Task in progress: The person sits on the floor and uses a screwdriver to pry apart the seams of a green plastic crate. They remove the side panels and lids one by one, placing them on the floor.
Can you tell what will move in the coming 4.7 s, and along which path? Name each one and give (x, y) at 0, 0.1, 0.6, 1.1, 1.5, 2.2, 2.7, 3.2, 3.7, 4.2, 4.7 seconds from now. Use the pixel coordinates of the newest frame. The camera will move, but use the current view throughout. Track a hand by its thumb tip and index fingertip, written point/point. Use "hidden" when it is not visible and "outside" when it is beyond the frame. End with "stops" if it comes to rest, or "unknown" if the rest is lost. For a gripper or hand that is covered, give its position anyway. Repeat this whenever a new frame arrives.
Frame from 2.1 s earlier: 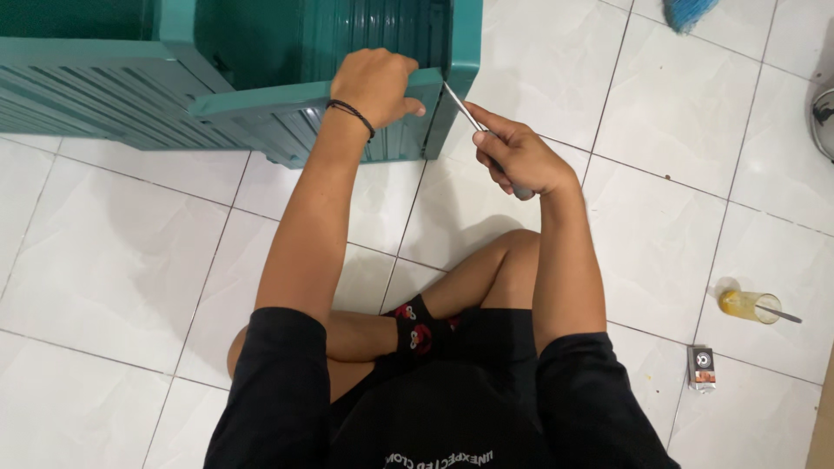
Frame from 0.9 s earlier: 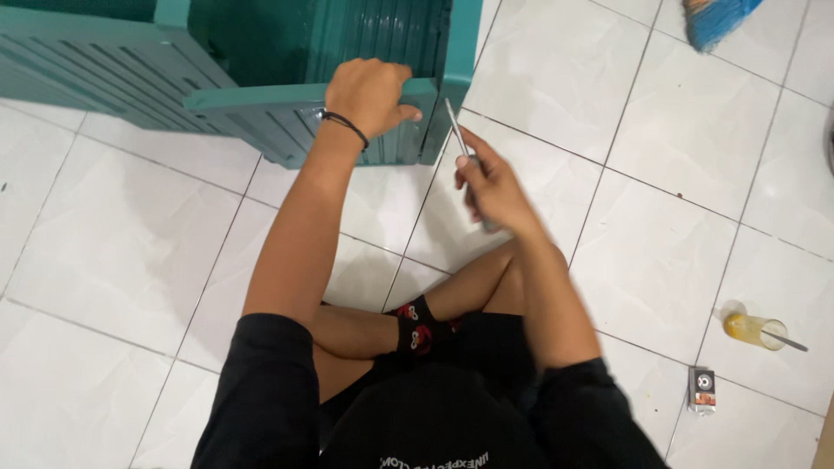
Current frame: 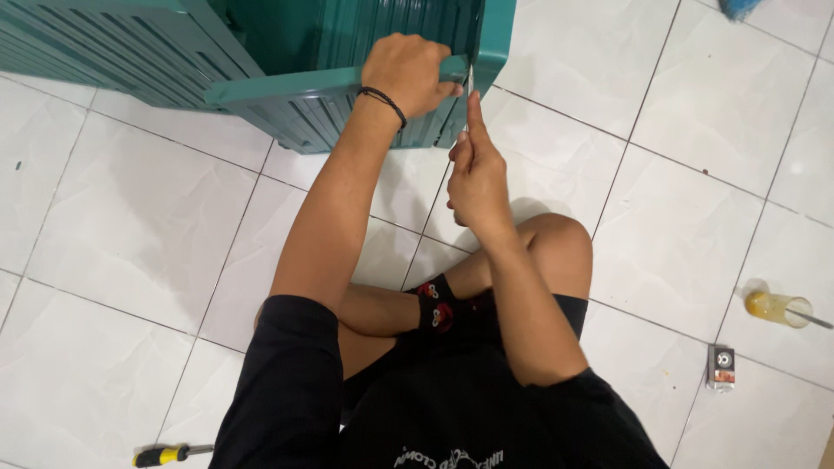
green-handled screwdriver: (468, 124) (469, 124) (411, 79) (332, 43) (347, 39) (373, 31) (386, 102) (461, 180) (409, 216) (379, 241) (385, 240)
green ribbed panel with tabs: (334, 109) (334, 110) (312, 112) (285, 101) (274, 99) (285, 102) (280, 121) (263, 173) (206, 241) (135, 308) (145, 317)
left hand: (459, 91)/(439, 68) (459, 91)/(440, 65) (449, 107)/(436, 73) (440, 110)/(433, 80) (441, 110)/(429, 78) (441, 110)/(431, 78) (420, 122)/(413, 82) (368, 192)/(379, 191) (194, 320)/(180, 319) (154, 389)/(150, 380) (200, 377)/(199, 371)
right hand: (463, 137)/(474, 93) (469, 134)/(476, 90) (511, 80)/(501, 55) (505, 17)/(523, 24) (470, 40)/(479, 28) (498, 49)/(509, 48) (498, 77)/(507, 73) (472, 167)/(467, 169) (429, 206)/(430, 207) (418, 210)/(420, 216) (423, 220)/(424, 219)

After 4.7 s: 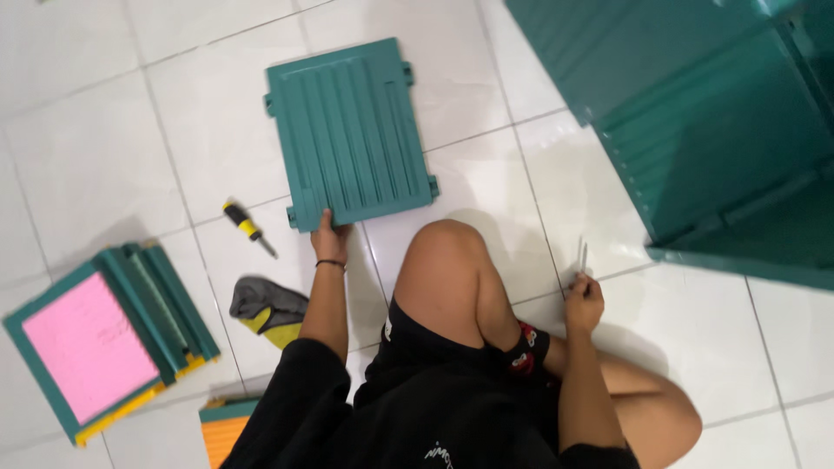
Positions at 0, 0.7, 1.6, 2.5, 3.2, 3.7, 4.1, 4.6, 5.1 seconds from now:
green-handled screwdriver: (581, 270) (603, 274) (702, 301) (702, 301) (702, 301) (702, 301) (702, 301) (631, 287) (701, 316)
green ribbed panel with tabs: (349, 134) (368, 140) (383, 133) stops
green plastic crate: (704, 117) (704, 117) (678, 48) (691, 20) (685, 56) (685, 54) (703, 86) (709, 101) (724, 90)
left hand: (324, 207)/(322, 200) (380, 199)/(380, 217) (691, 65)/(738, 0) (751, 248)/(759, 195) (576, 196)/(584, 163) (570, 205)/(572, 182) (592, 230)/(598, 198) (661, 254)/(679, 211) (595, 172)/(596, 107)
right hand: (582, 274)/(577, 273) (576, 271)/(586, 267) (709, 245)/(791, 265) (667, 224)/(708, 229) (669, 236)/(684, 227) (669, 246)/(681, 237) (689, 254)/(704, 246) (582, 290)/(602, 272) (638, 299)/(649, 294)

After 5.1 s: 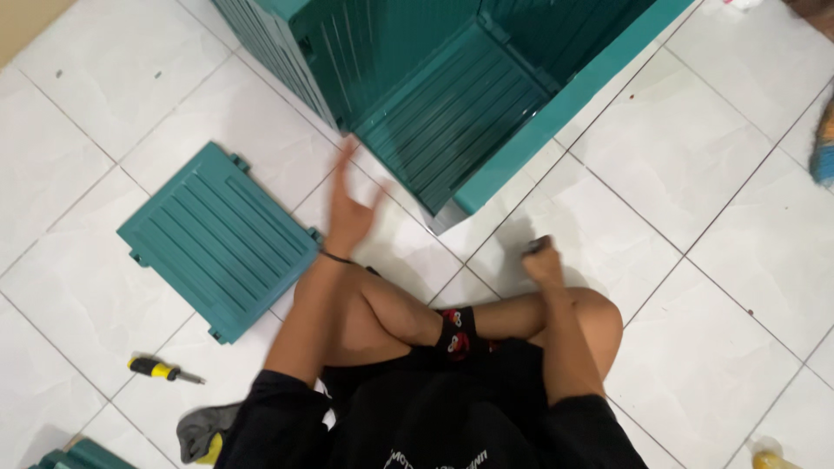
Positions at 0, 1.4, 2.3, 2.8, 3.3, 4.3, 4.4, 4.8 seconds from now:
green-handled screwdriver: (538, 246) (700, 228) (774, 193) (579, 224) (602, 197) hidden hidden hidden
green plastic crate: (430, 78) (460, 87) (494, 93) (467, 83) (453, 83) (466, 89) stops
left hand: (389, 181)/(350, 136) (437, 105)/(433, 60) (502, 131)/(472, 94) (512, 206)/(522, 187) (523, 205)/(529, 198) (527, 184)/(534, 188) (528, 185)/(534, 189) (521, 192)/(527, 196)
right hand: (527, 249)/(535, 240) (608, 212)/(642, 211) (683, 187)/(711, 188) (545, 235)/(553, 228) (560, 223)/(569, 219) (599, 166)/(597, 166) stops

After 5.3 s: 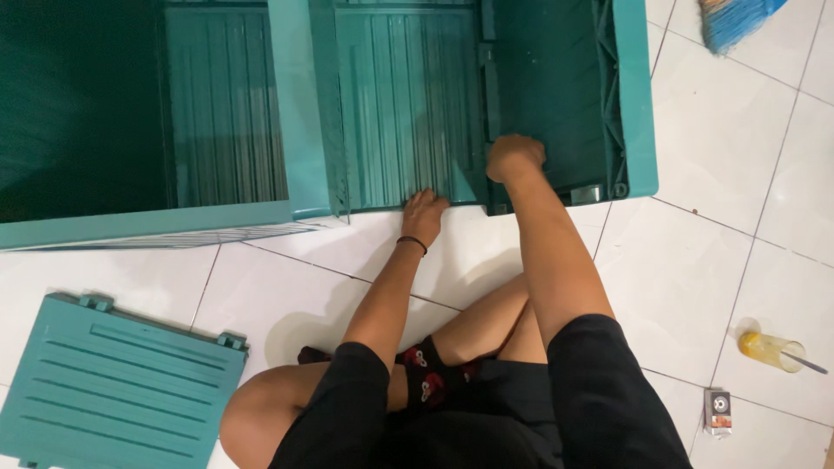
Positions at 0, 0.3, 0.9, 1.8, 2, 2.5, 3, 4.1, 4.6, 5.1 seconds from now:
green-handled screwdriver: hidden hidden hidden hidden hidden (464, 251) (488, 269) (522, 305) stops
green plastic crate: (319, 115) (318, 115) (321, 109) (321, 111) (314, 111) (314, 93) (286, 91) (277, 211) (298, 270) (280, 289)
left hand: (436, 209)/(444, 209) (436, 210)/(444, 210) (438, 208)/(445, 209) (442, 209)/(442, 205) (439, 205)/(444, 207) (443, 208)/(449, 205) (409, 224)/(415, 223) (459, 320)/(425, 285) (401, 407)/(365, 370) (293, 434)/(243, 404)
right hand: (502, 168)/(505, 164) (501, 155)/(505, 152) (508, 154)/(506, 151) (449, 173)/(450, 174) (466, 165)/(466, 167) (466, 265)/(468, 249) (497, 260)/(497, 249) (537, 149)/(540, 97) (484, 294)/(497, 223) (395, 351)/(416, 287)

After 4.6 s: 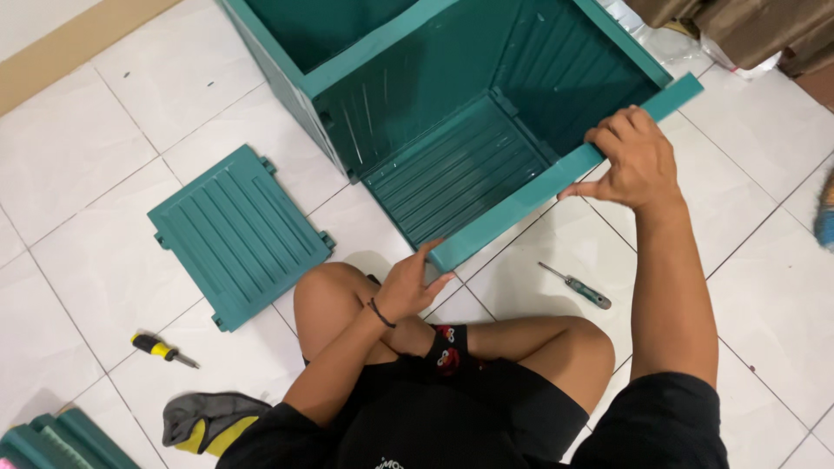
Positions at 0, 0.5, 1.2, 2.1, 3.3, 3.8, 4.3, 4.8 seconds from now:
green plastic crate: (450, 124) (440, 120) (387, 132) (343, 129) (277, 137) (271, 131) (284, 135) (276, 139)
left hand: (454, 275)/(442, 235) (372, 252)/(359, 206) (244, 188)/(210, 161) (191, 310)/(151, 302) (306, 219)/(287, 218) (312, 196)/(293, 194) (294, 206)/(279, 207) (282, 237)/(271, 233)
right hand: (560, 200)/(593, 143) (485, 200)/(525, 150) (491, 181)/(517, 135) (403, 205)/(438, 174) (322, 138)/(331, 140) (357, 154)/(349, 130) (372, 234)/(385, 199) (336, 200)/(374, 138)

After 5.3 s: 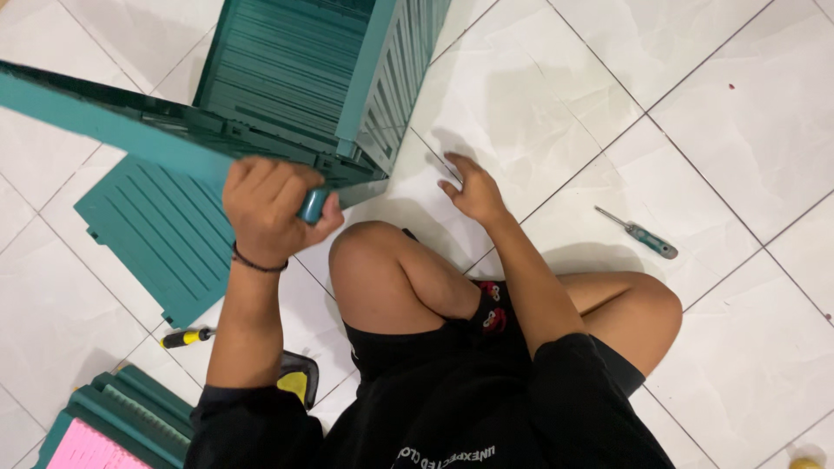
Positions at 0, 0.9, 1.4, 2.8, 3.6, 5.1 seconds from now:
green plastic crate: (287, 98) (356, 60) (386, 44) (404, 47) (425, 73) (455, 68)
left hand: (335, 188)/(315, 183) (478, 137)/(445, 142) (523, 108)/(485, 121) (519, 81)/(543, 37) (576, 81)/(676, 2) (366, 127)/(394, 39)
right hand: (441, 182)/(447, 154) (428, 185)/(458, 164) (465, 174)/(482, 161) (533, 184)/(531, 177) (536, 184)/(533, 173) (597, 181)/(606, 164)

